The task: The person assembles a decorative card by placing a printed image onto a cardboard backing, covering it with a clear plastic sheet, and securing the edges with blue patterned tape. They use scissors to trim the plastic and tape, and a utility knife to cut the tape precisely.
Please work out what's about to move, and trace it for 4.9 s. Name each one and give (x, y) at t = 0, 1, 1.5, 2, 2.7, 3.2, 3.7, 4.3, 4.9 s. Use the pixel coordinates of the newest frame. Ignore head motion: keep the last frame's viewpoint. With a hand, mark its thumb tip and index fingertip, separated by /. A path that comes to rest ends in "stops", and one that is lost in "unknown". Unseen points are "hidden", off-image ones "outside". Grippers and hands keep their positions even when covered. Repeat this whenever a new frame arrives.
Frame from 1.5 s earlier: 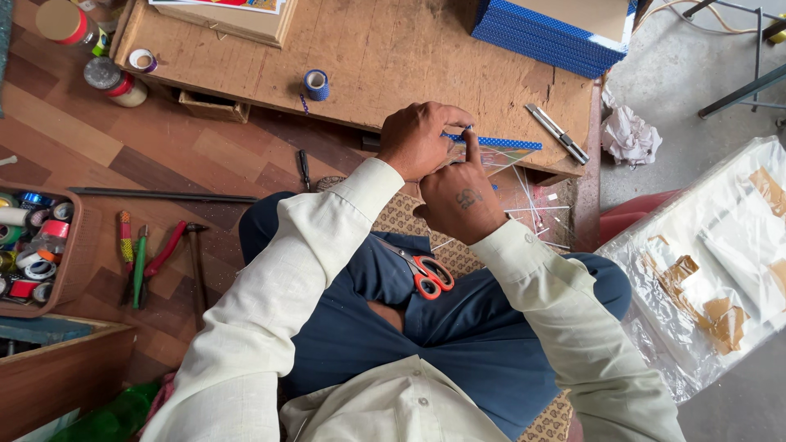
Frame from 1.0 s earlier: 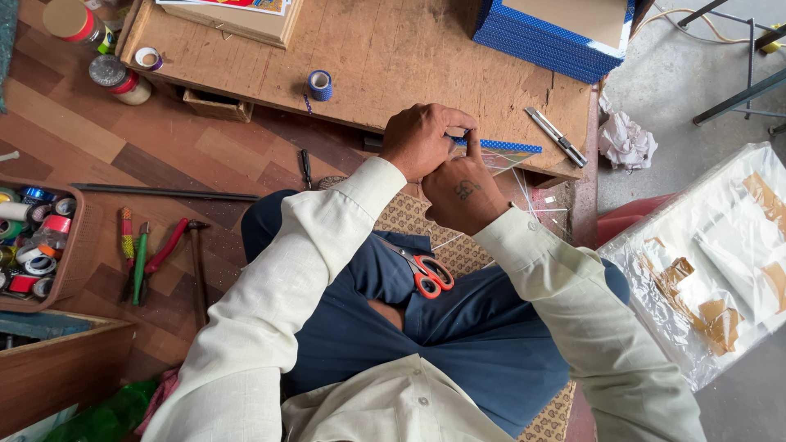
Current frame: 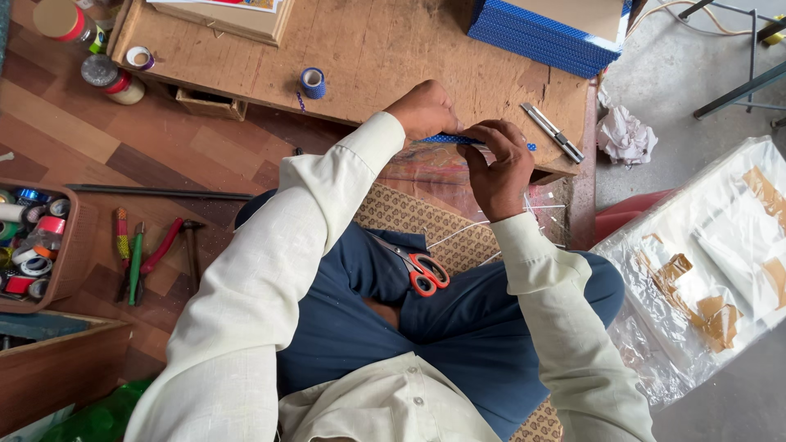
colorful deity picture card with blue taped edges: (457, 155) (465, 149) (488, 82) (421, 110) (426, 106) stops
roll of blue dotted tape: (313, 82) (313, 82) (313, 82) (312, 84) (422, 189) (421, 195) (417, 197) (322, 172) (330, 180)
left hand: (459, 129)/(443, 130) (448, 127)/(444, 130) (310, 72)/(302, 67) (321, 92)/(311, 84) (418, 206)/(417, 193) (423, 211)/(418, 199) (422, 211)/(401, 205) (350, 173)/(330, 166) (347, 169)/(342, 166)
right hand: (463, 149)/(468, 132) (509, 141)/(511, 138) (599, 106)/(585, 118) (490, 161)/(482, 162) (438, 201)/(438, 179) (437, 195)/(436, 193) (436, 193)/(437, 195) (498, 178)/(498, 186) (499, 176)/(497, 184)

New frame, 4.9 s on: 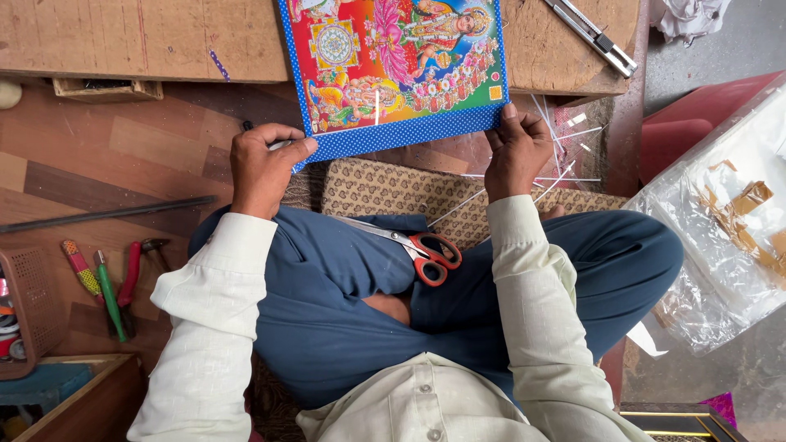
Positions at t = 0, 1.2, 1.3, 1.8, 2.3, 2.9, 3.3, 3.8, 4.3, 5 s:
colorful deity picture card with blue taped edges: (393, 64) (391, 56) (391, 58) (393, 61) (396, 60) (400, 58) (400, 53) (399, 49) (419, 50) (419, 41)
roll of blue dotted tape: (293, 165) hidden hidden hidden hidden (303, 154) (303, 161) (319, 156) (326, 153) (328, 150)
orange-handled scissors: (415, 248) (415, 248) (415, 248) (415, 248) (415, 248) (415, 248) (415, 248) (412, 246) (409, 245) (390, 241)
left hand: (311, 144)/(304, 139) (318, 144)/(303, 136) (318, 142)/(305, 137) (314, 133)/(305, 130) (316, 134)/(307, 133) (309, 133)/(310, 134) (315, 134)/(316, 136) (326, 128)/(330, 131) (342, 123)/(343, 125) (337, 121)/(341, 124)
right hand: (515, 106)/(513, 117) (515, 99)/(519, 116) (516, 100)/(520, 116) (514, 101)/(519, 116) (514, 100)/(521, 110) (517, 86)/(509, 86) (507, 82)/(499, 84) (333, 125)/(364, 118) (422, 265)/(414, 245) (385, 253)/(377, 243)

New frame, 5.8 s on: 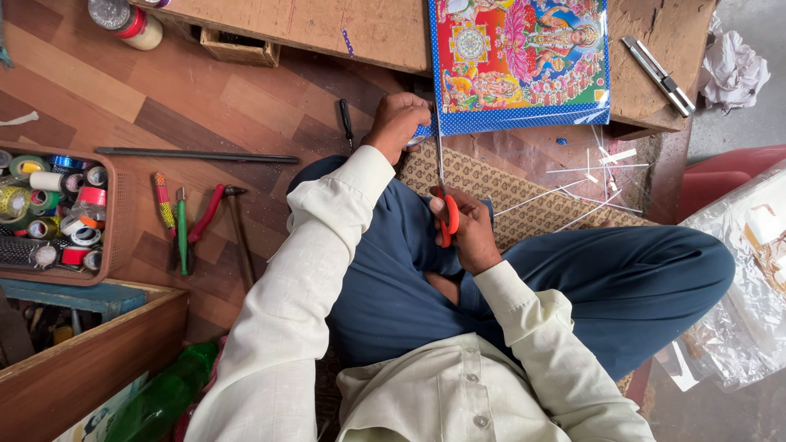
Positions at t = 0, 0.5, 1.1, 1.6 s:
colorful deity picture card with blue taped edges: (521, 59) (521, 59) (521, 45) (608, 60)
roll of blue dotted tape: (420, 131) (396, 90) (362, 32) (362, 32)
orange-handled scissors: (443, 192) (474, 220) stops
left hand: (427, 113)/(431, 113) (377, 44)/outside (400, 51)/(390, 42) (413, 46)/(378, 5)
right hand: (434, 201)/(431, 192) (489, 253)/(483, 220) (516, 84)/(511, 77) (662, 95)/(678, 59)

